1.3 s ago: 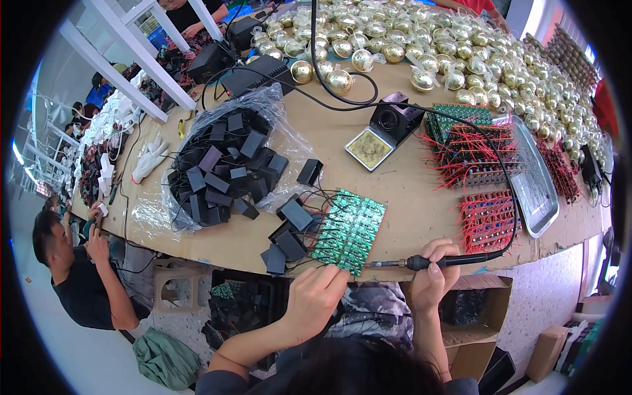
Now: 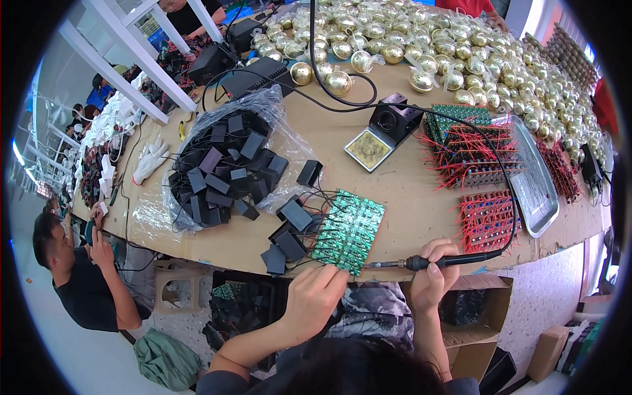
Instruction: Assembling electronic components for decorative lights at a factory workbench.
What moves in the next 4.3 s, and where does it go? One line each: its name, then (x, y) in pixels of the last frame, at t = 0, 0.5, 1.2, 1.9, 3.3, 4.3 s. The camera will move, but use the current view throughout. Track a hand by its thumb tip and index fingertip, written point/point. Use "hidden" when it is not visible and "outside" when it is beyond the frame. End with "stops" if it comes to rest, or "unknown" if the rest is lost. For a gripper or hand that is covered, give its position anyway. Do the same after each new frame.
black soldering iron: (428, 263) (428, 262) (435, 256) (450, 246) (407, 260) (403, 261)
left hand: (340, 285)/(345, 275) (340, 285)/(345, 275) (301, 256)/(291, 241) (248, 154)/(245, 158) (326, 265)/(332, 255) (327, 268)/(334, 255)
right hand: (431, 266)/(433, 257) (430, 265)/(434, 256) (438, 256)/(442, 248) (453, 246)/(456, 239) (402, 262)/(409, 256) (397, 262)/(403, 256)

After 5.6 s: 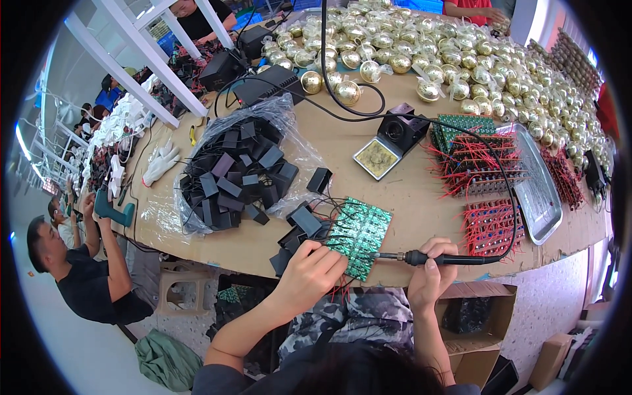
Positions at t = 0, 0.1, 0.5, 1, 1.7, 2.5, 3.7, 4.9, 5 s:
right hand: (428, 261)/(432, 252) (428, 261)/(433, 252) (429, 260)/(433, 251) (435, 258)/(437, 249) (438, 260)/(444, 252) (427, 266)/(433, 260) (419, 268)/(425, 263) (434, 265)/(439, 258) (434, 265)/(439, 257)

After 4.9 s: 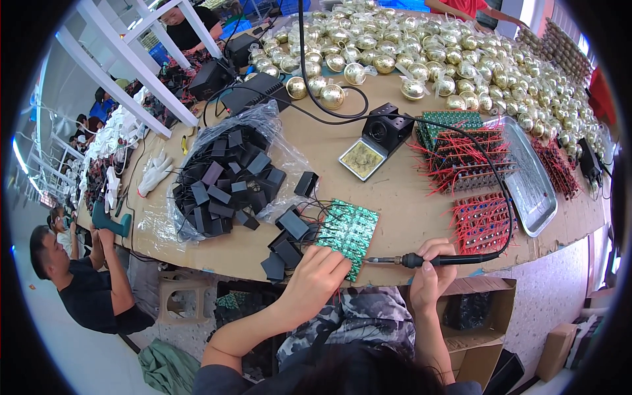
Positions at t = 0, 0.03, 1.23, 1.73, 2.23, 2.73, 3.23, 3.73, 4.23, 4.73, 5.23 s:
black soldering iron: (424, 261) (423, 261) (429, 258) (430, 255) (422, 254) (407, 257) (403, 256) (402, 257) (400, 259) (416, 254) (420, 254)
small black box with wire leads: hidden hidden (236, 163) (240, 152) (279, 236) stops
left hand: (339, 276)/(345, 266) (339, 276)/(345, 266) (232, 151)/(225, 152) (218, 129)/(220, 132) (318, 251)/(325, 246) (322, 254)/(325, 250) stops
right hand: (424, 263)/(428, 255) (424, 263)/(428, 255) (428, 259)/(432, 251) (429, 257)/(434, 248) (422, 255)/(426, 248) (404, 258)/(409, 252) (399, 259)/(404, 250) (398, 259)/(403, 251) (395, 262)/(402, 256) (414, 257)/(420, 248) (419, 256)/(424, 247)

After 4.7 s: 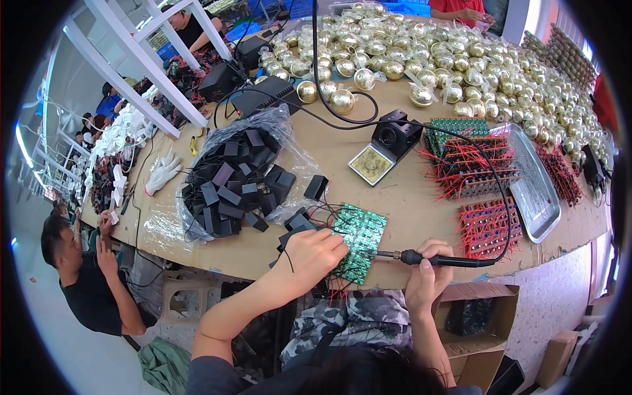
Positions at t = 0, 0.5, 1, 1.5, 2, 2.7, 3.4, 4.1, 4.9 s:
black soldering iron: (423, 258) (427, 258) (430, 259) (436, 253) (439, 250) (425, 260) (423, 261) (420, 265) (434, 260)
left hand: (330, 258)/(334, 254) (329, 258)/(333, 255) (345, 264)/(354, 249) (274, 320)/(267, 303) (335, 268)/(339, 261) (345, 262)/(348, 258) (341, 265)/(350, 258) stops
right hand: (421, 261)/(427, 252) (426, 260)/(431, 252) (429, 260)/(433, 252) (437, 254)/(442, 245) (437, 251)/(443, 245) (422, 261)/(429, 255) (420, 264)/(426, 258) (417, 266)/(423, 262) (433, 262)/(438, 255)

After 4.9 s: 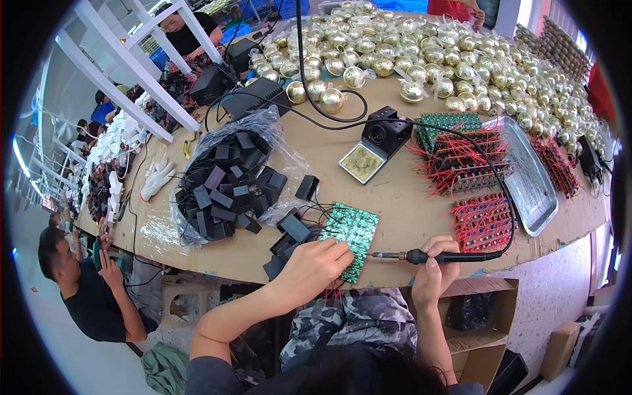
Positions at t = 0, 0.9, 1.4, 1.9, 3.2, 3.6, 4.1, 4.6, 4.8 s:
black soldering iron: (428, 257) (419, 260) (418, 259) (414, 259) (424, 257) (427, 257) (432, 256) stops
left hand: (336, 267)/(343, 258) (337, 269)/(342, 261) (341, 265)/(344, 258) (341, 268)/(341, 263) (339, 269)/(340, 264) (339, 269)/(340, 264) (331, 245)/(325, 232) (251, 183)/(246, 180) (243, 172)/(239, 171)
right hand: (427, 259)/(432, 252) (416, 260)/(422, 255) (416, 260)/(422, 255) (413, 262)/(418, 255) (424, 257)/(428, 251) (427, 257)/(432, 250) (433, 258)/(436, 249) stops

